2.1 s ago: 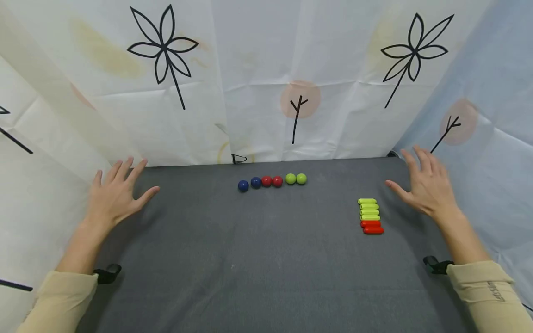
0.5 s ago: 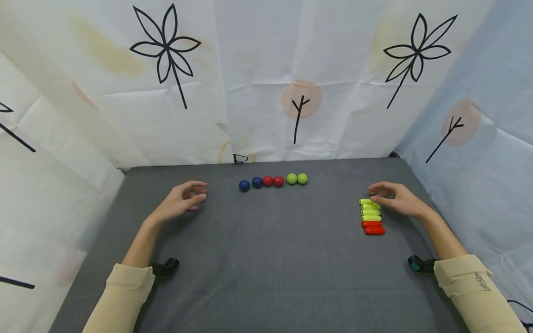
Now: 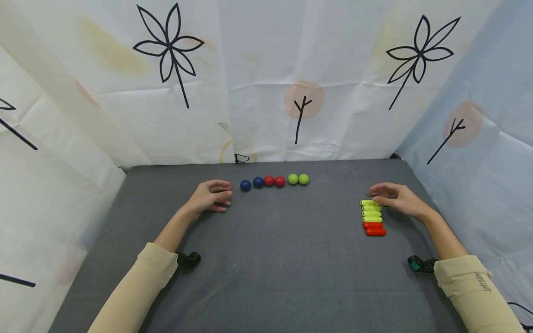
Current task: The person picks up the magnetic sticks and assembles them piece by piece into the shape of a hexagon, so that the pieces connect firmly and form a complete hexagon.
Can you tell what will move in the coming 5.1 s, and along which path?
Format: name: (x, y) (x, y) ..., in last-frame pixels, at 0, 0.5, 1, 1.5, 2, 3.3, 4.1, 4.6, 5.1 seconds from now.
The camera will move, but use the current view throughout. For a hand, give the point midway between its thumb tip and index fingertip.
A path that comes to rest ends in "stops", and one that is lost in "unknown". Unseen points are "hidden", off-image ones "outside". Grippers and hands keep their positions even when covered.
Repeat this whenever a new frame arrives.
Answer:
blue magnetic ball: (246, 186) (246, 186) (246, 185) (245, 187) (253, 201) (257, 241) stops
yellow magnetic stick: (370, 203) (370, 203) (370, 203) (370, 203) (370, 203) (369, 203) (360, 193) (323, 201) (283, 227)
left hand: (229, 189) (238, 184) (243, 185) (244, 187) (252, 203) (257, 243) (257, 243) unknown
right hand: (372, 195) (373, 195) (373, 195) (374, 195) (373, 195) (372, 201) (365, 192) (330, 199) (288, 224)

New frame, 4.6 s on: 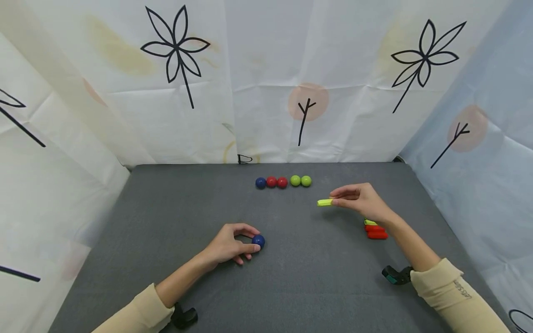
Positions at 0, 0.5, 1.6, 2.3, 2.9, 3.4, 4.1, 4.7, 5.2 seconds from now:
blue magnetic ball: (261, 183) (261, 183) (261, 183) (261, 183) (261, 183) (260, 183) (260, 180) (267, 186) (283, 220)
yellow magnetic stick: (326, 203) (285, 228) (268, 236) stops
right hand: (332, 201) (290, 225) (273, 233) (273, 207) (260, 179) (258, 180) (258, 178) (266, 186) (282, 221)

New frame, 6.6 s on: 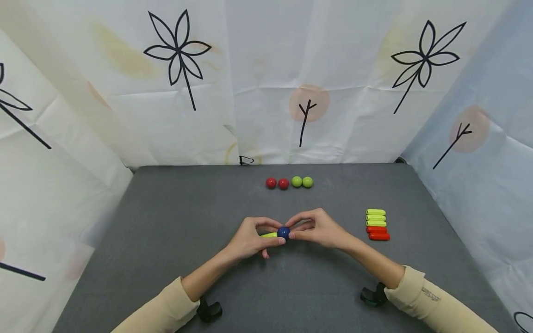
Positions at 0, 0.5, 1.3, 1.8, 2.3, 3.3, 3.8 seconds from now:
yellow magnetic stick: (376, 212) (376, 212) (376, 212) (373, 211) (361, 202) (298, 223) (292, 225)
right hand: (289, 232) (328, 212) (375, 209) (376, 210) (365, 201) (303, 223) (295, 226)

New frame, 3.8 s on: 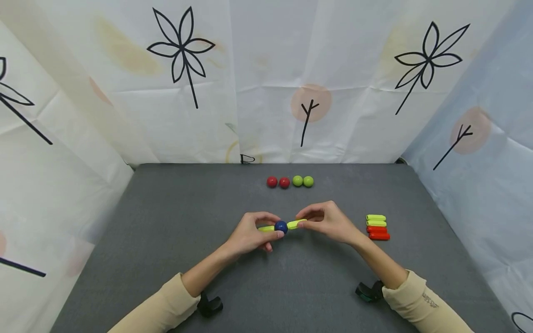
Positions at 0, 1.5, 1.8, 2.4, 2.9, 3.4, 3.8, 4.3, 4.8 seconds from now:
blue magnetic ball: (281, 228) (266, 222) (263, 221) (263, 222) (264, 221) (263, 220) (263, 221) (262, 221) hidden
red magnetic ball: (272, 182) (272, 182) (272, 182) (271, 182) (272, 181) (281, 180) (293, 200) (294, 219) (291, 220)
yellow magnetic stick: (295, 225) (282, 221) (281, 222) (281, 223) (281, 222) (279, 221) stops
right hand: (297, 225) (288, 208) (280, 186) (269, 179) (271, 180) (281, 180) (294, 202) (293, 221) (293, 221)

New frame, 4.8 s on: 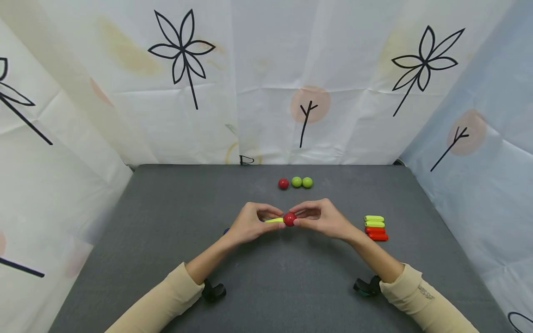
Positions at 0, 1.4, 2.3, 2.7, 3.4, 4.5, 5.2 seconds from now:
blue magnetic ball: (227, 231) (223, 234) (222, 234) (223, 234) (220, 235) (211, 239) (211, 238)
red magnetic ball: (289, 219) (286, 223) (285, 223) (286, 223) (283, 223) (272, 224) (273, 226)
yellow magnetic stick: (375, 218) (375, 218) (369, 211) (337, 211) (298, 221) (289, 223) (289, 227)
right hand: (291, 221) (361, 208) (372, 210) (341, 210) (300, 220) (293, 194) (282, 183)

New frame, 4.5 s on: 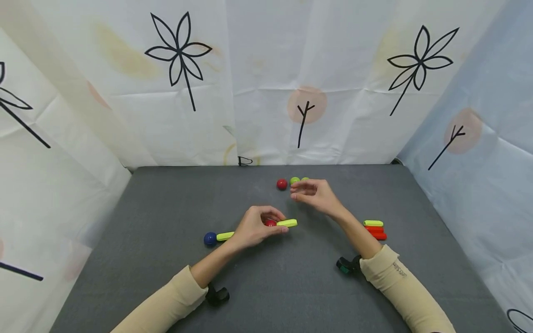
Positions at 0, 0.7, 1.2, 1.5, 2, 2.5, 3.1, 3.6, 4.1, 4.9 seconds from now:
blue magnetic ball: (210, 240) (209, 239) (208, 239) (209, 239) (209, 239) (208, 238) (202, 240) (201, 240) stops
red magnetic ball: (281, 184) (282, 185) (281, 186) (288, 192) (301, 210) (299, 219) (295, 220) (294, 225) stops
yellow magnetic stick: (373, 223) (373, 223) (373, 223) (373, 223) (373, 223) (373, 223) (373, 223) (373, 223) (373, 223) (363, 216)
right hand: (291, 194) (280, 184) (280, 186) (287, 192) (301, 212) (299, 222) (297, 223) (320, 217) (365, 213) (365, 217)

